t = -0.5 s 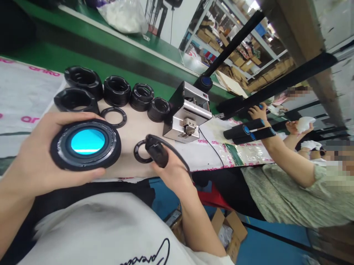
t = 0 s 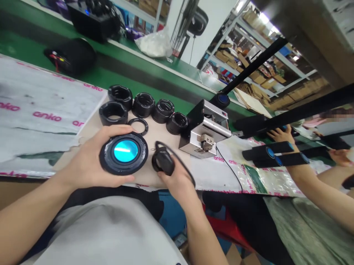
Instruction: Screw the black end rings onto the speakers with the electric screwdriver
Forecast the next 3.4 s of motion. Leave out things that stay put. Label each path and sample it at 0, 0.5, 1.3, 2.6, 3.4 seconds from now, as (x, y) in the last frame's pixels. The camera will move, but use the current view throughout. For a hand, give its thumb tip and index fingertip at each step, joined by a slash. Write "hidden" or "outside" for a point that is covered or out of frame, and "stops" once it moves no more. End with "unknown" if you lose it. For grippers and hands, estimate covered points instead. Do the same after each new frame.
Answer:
black cylindrical speaker with blue end: (124, 153) (132, 152) (135, 152) (143, 150) (179, 154)
black corded electric screwdriver: (164, 161) (160, 158) (164, 149) (320, 166) (283, 127)
flat black end ring: (157, 162) (129, 152) (134, 152) (141, 149) (179, 153)
left hand: (134, 170)/(129, 129) (143, 176)/(135, 125) (144, 177)/(135, 122) (149, 163)/(147, 125) (185, 169)/(183, 136)
right hand: (161, 171)/(164, 160) (143, 172)/(148, 151) (131, 172)/(147, 140) outside/(303, 150) (300, 109)/(252, 122)

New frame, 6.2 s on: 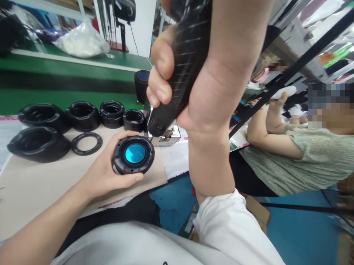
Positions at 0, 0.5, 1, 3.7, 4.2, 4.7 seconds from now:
black cylindrical speaker with blue end: (134, 155) (134, 154) (133, 154) (125, 158) (136, 153) (134, 160)
black corded electric screwdriver: (183, 63) (206, 72) (225, 79) hidden hidden (240, 76)
flat black end ring: (133, 155) (133, 154) (133, 154) (125, 159) (135, 153) (134, 160)

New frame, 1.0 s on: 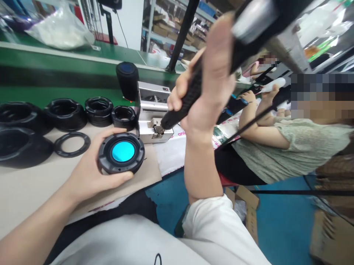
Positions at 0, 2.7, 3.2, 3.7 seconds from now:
black cylindrical speaker with blue end: (122, 153) (114, 157) (126, 151) (124, 159)
black corded electric screwdriver: (213, 66) hidden hidden (229, 61)
flat black end ring: (122, 153) (114, 159) (124, 151) (124, 159)
left hand: (134, 166)/(123, 131) (134, 163)/(129, 135) (141, 168)/(132, 132) (135, 172)/(123, 134)

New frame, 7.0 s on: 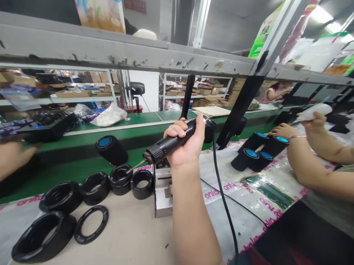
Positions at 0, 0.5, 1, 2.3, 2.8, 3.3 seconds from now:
black corded electric screwdriver: (177, 138) (171, 139) hidden hidden (228, 134) (213, 136)
right hand: (203, 112)/(185, 121) (199, 106)/(178, 121) unknown

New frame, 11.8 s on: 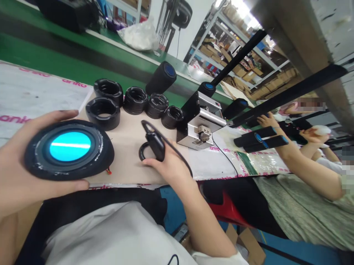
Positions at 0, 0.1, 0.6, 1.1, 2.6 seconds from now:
black cylindrical speaker with blue end: (70, 150) (79, 149) (96, 152) (121, 150) (126, 145)
black corded electric screwdriver: (155, 145) (147, 148) (152, 149) (185, 143) (149, 130)
flat black end ring: (148, 153) (145, 153) (147, 153) (159, 137) (128, 145)
left hand: (99, 174)/(73, 112) (106, 170)/(82, 116) (117, 171)/(98, 121) (131, 165)/(120, 124) (136, 182)/(117, 104)
right hand: (145, 158)/(156, 142) (144, 162)/(151, 147) (146, 163)/(151, 147) (157, 154)/(168, 128) (130, 167)/(136, 124)

